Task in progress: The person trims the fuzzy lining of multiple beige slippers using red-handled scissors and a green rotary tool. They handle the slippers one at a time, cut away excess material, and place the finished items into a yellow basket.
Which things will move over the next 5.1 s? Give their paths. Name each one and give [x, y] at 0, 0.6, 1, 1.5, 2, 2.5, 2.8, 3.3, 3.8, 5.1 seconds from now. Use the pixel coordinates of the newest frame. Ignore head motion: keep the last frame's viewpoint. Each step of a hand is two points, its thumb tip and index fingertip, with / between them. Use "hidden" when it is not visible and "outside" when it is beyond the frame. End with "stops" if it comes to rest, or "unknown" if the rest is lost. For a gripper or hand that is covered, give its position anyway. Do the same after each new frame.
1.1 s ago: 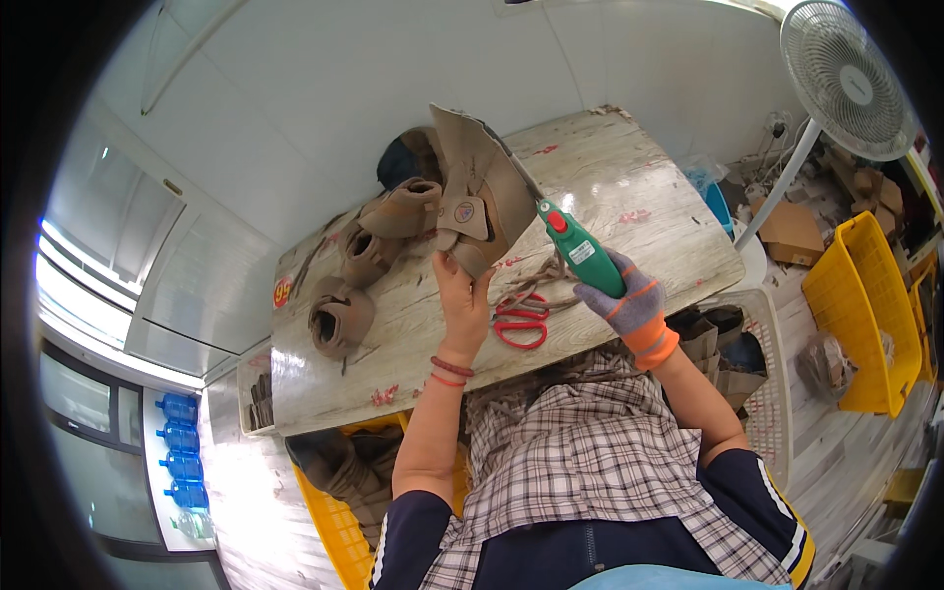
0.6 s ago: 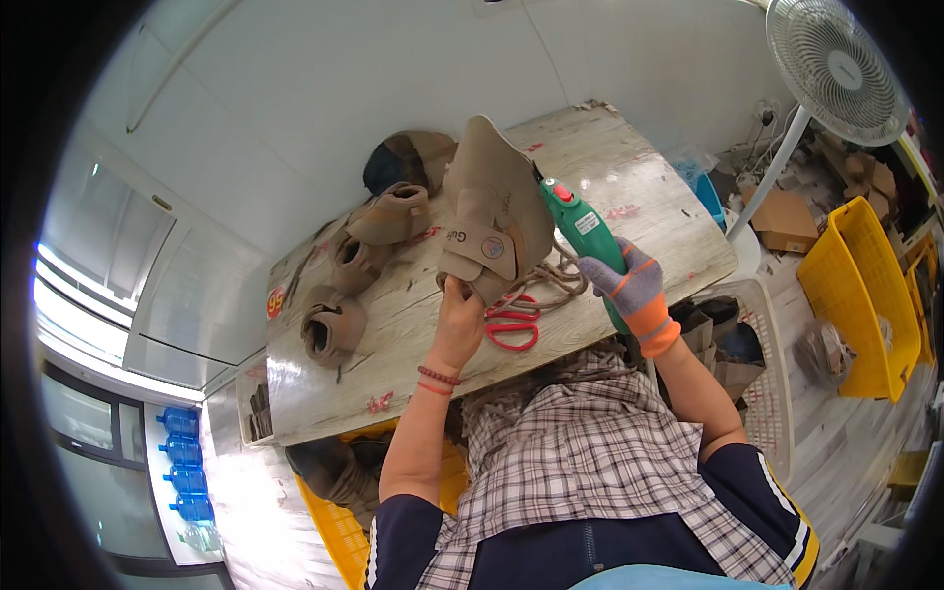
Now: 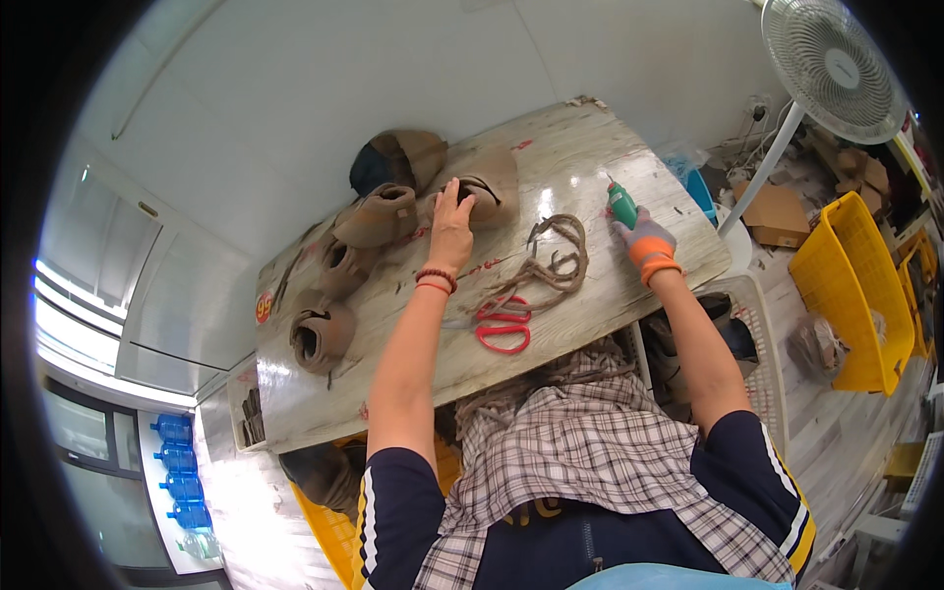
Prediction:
green electric trimmer: [624, 208] [618, 198] [627, 218] [627, 218] [627, 218] [627, 218] [627, 218] [627, 218] [627, 218] [593, 273]
red-handled scissors: [497, 326] [497, 326] [497, 326] [508, 276] [524, 262] stops
bunch of beige fabric strips: [544, 265] [544, 265] [532, 272] [532, 270] [522, 393] [529, 380] stops
stack of beige slipper uppers: hidden hidden hidden hidden [697, 340] [697, 340] [691, 331] [769, 367] [538, 276] [426, 332]
left hand: [461, 216]/[470, 199] [472, 220]/[471, 199] [474, 244]/[462, 225] [473, 292]/[462, 264] [468, 313]/[484, 290] [456, 314]/[471, 287] [454, 314]/[470, 286] [462, 311]/[470, 292] [469, 350]/[466, 316] [367, 375]/[377, 354]
right hand: [615, 223]/[641, 218] [619, 230]/[634, 202] [534, 286]/[547, 232] [538, 262]/[548, 254] [549, 397]/[530, 367] [672, 384]/[690, 336] [662, 398]/[668, 374] [770, 371]/[770, 382] [503, 300]/[535, 291] [595, 313]/[612, 272]

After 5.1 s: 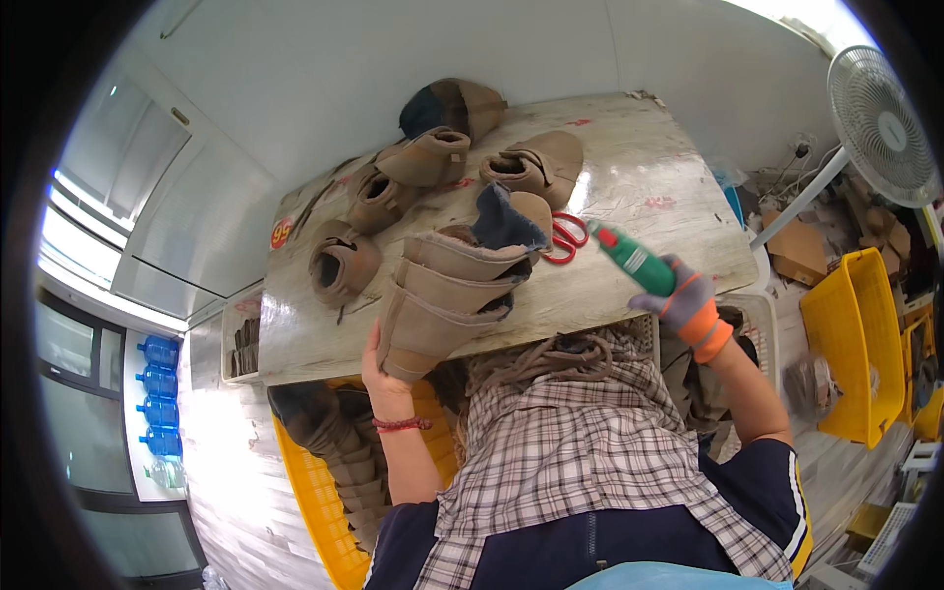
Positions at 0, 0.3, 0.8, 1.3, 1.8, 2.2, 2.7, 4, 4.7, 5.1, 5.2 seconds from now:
green electric trimmer: [636, 261] [618, 286] [613, 297] [596, 304] [562, 286] [558, 270] [575, 243] [611, 251] [588, 264] [571, 257] [571, 256]
stack of beige slipper uppers: [454, 288] [461, 296] [470, 299] [471, 292] [454, 283] [429, 267] [465, 263] [440, 201] [455, 221] [467, 224] [471, 223]
beige slipper upper: [513, 221] [522, 228] [536, 235] [529, 222] [482, 197] [448, 178] [492, 177] [548, 108] stops
left hand: [377, 324]/[392, 304] [379, 326]/[397, 307] [387, 325]/[407, 306] [395, 322]/[413, 301] [430, 349]/[420, 318] [476, 349]/[458, 324] [489, 358]/[490, 336] [354, 202]/[374, 187] [412, 254]/[415, 226] [466, 287]/[455, 255] [476, 289]/[465, 259]
right hand: [632, 301]/[654, 264] [626, 316]/[648, 279] [623, 324]/[643, 282] [602, 335]/[626, 295] [562, 327]/[584, 287] [555, 314]/[582, 275] [566, 284]/[593, 262] [611, 288]/[635, 253] [587, 307]/[608, 273] [572, 295]/[595, 265] [571, 295]/[595, 265]

